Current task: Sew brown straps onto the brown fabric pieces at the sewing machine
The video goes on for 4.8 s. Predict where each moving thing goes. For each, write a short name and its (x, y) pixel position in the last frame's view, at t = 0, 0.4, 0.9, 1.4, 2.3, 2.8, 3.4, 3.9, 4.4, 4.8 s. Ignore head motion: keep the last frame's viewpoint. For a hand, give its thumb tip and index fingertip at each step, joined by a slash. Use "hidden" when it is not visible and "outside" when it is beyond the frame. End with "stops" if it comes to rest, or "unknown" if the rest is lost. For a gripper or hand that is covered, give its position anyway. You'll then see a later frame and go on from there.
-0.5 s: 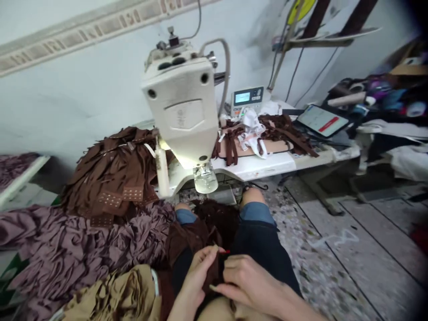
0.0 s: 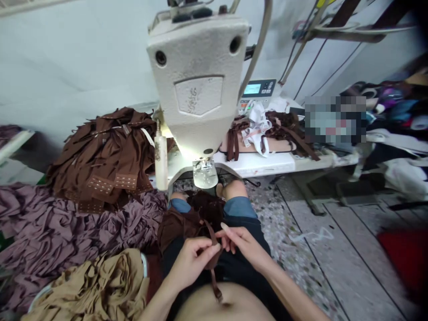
brown fabric piece: (210, 259) (217, 244) (197, 237) (210, 227) (216, 226) (212, 223) (210, 220) (212, 214) (205, 217) (211, 214)
brown strap: (213, 254) (225, 217) (210, 220) (219, 195) (222, 194) (222, 196) (222, 205) (213, 243) (212, 213) (219, 200)
left hand: (219, 246)/(214, 262) (225, 234)/(221, 245) (202, 213)/(206, 210) (197, 195)/(204, 187) (200, 190)/(208, 176) (203, 187)/(209, 173) (202, 191)/(207, 178) (206, 193)/(209, 182) (209, 197)/(209, 185) (202, 195)/(212, 183)
right hand: (220, 228)/(214, 243) (224, 201)/(228, 212) (210, 234)/(219, 236) (212, 205)/(223, 218) (219, 199)/(226, 213) (218, 201)/(225, 214) (220, 212)/(229, 223) (201, 243)/(214, 252) (203, 171)/(208, 179) (215, 183)/(215, 194)

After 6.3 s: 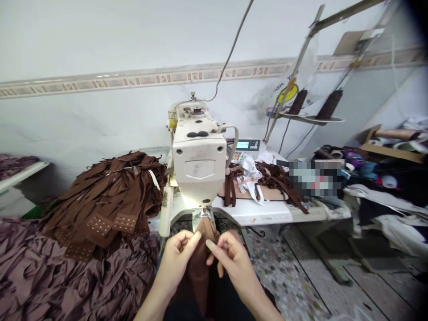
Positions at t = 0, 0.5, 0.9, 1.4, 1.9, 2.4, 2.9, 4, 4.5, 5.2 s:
brown fabric piece: (199, 267) (207, 291) (197, 290) (199, 284) (210, 267) (205, 262) (206, 253) (184, 282) (194, 303) (211, 272)
brown strap: (211, 236) (216, 246) (215, 235) (217, 224) (218, 204) (219, 216) (226, 220) (216, 257) (216, 213) (218, 193)
left hand: (199, 234)/(196, 248) (209, 269)/(206, 251) (206, 245)/(211, 252) (198, 244)/(203, 239) (205, 243)/(208, 226) (185, 263)/(189, 242) (196, 265)/(195, 250) (179, 256)/(186, 249) (196, 248)/(201, 248) (205, 247)/(211, 224)
right hand: (209, 243)/(218, 251) (223, 236)/(224, 235) (209, 218)/(213, 221) (213, 207)/(214, 210) (209, 200)/(205, 197) (220, 220)/(216, 225) (225, 228)/(227, 245) (238, 253)/(233, 268) (219, 205)/(221, 206) (209, 190)/(206, 191)

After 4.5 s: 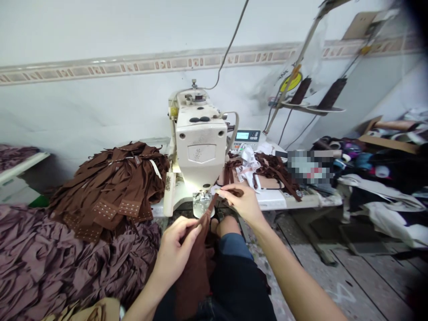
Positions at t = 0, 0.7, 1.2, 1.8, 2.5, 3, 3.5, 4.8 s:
brown fabric piece: (195, 272) (210, 248) (212, 245) (206, 243) (206, 269) (211, 255) (213, 243) (208, 234)
brown strap: (215, 198) (217, 180) (219, 180) hidden hidden hidden hidden hidden
left hand: (197, 228)/(202, 228) (205, 228)/(211, 207) (208, 227)/(212, 206) (191, 257)/(184, 272) (205, 246)/(200, 261) (194, 234)/(202, 226) (202, 227)/(211, 208) unknown
right hand: (218, 191)/(220, 192) (209, 178)/(207, 178) (208, 177)/(208, 177) (213, 241)/(208, 233) (220, 250)/(219, 245) (205, 215)/(211, 220) (216, 208)/(211, 213) (253, 206)/(247, 197)

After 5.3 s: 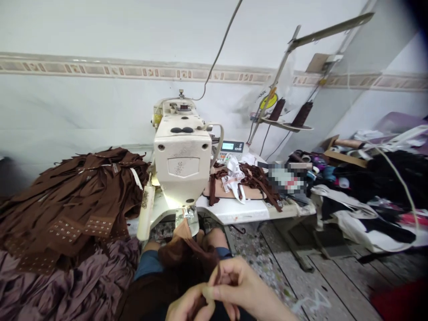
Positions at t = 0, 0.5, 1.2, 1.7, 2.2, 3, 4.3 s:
brown fabric piece: (189, 256) (189, 254) (192, 277) (198, 271) (196, 275) (193, 268) (196, 279)
brown strap: (218, 278) (205, 286) (195, 266) (192, 279) (198, 265) (187, 266) (194, 226)
right hand: (206, 300)/(206, 294) (194, 287)/(201, 288) (191, 268)/(196, 283) (186, 221)/(193, 224) (200, 237)/(199, 249) (206, 239)/(205, 251) (195, 209)/(195, 211)

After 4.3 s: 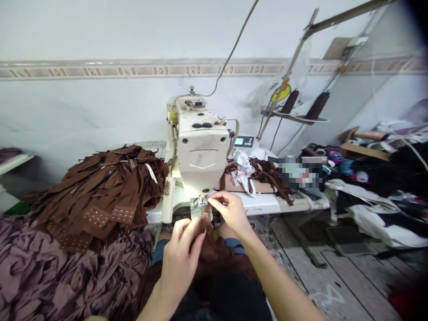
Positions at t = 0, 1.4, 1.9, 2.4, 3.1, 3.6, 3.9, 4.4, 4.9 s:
brown fabric piece: (214, 257) (199, 235) (206, 265) (217, 279) (217, 255) (220, 252) (219, 251) (216, 245) (209, 247)
brown strap: (209, 214) (217, 215) (222, 243) hidden hidden hidden hidden hidden hidden
left hand: (200, 234)/(202, 222) (162, 246)/(164, 246) (180, 236)/(182, 226) (217, 270)/(225, 268) (202, 239)/(209, 228) (208, 240)/(209, 224) (209, 235)/(211, 221) (210, 227)/(212, 210) (190, 236)/(185, 219)
right hand: (209, 199)/(209, 200) (213, 229)/(214, 231) (220, 275)/(228, 280) (214, 252)/(213, 259) (206, 210)/(207, 215) (212, 221)/(202, 214) (216, 215)/(208, 210) (218, 220)/(216, 232) (244, 268)/(245, 260)

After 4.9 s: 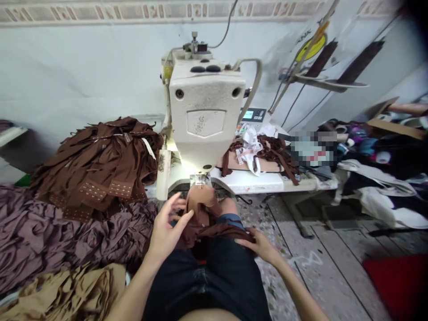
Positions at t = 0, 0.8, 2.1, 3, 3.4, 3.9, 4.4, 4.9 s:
brown fabric piece: (207, 221) (212, 236) (200, 245) (208, 258) (209, 253) (204, 260) (200, 232) (197, 201)
left hand: (189, 212)/(184, 196) (204, 255)/(208, 245) (181, 225)/(179, 220) (208, 244)/(208, 249) (202, 238)/(204, 233) (205, 252)/(210, 249) (196, 218)/(199, 225) (198, 215)/(211, 201)
right hand: (240, 239)/(242, 232) (222, 223)/(221, 221) (222, 245)/(231, 247) (210, 238)/(207, 224) (212, 232)/(210, 230) (205, 238)/(205, 242) (211, 198)/(215, 204) (203, 185)/(202, 187)

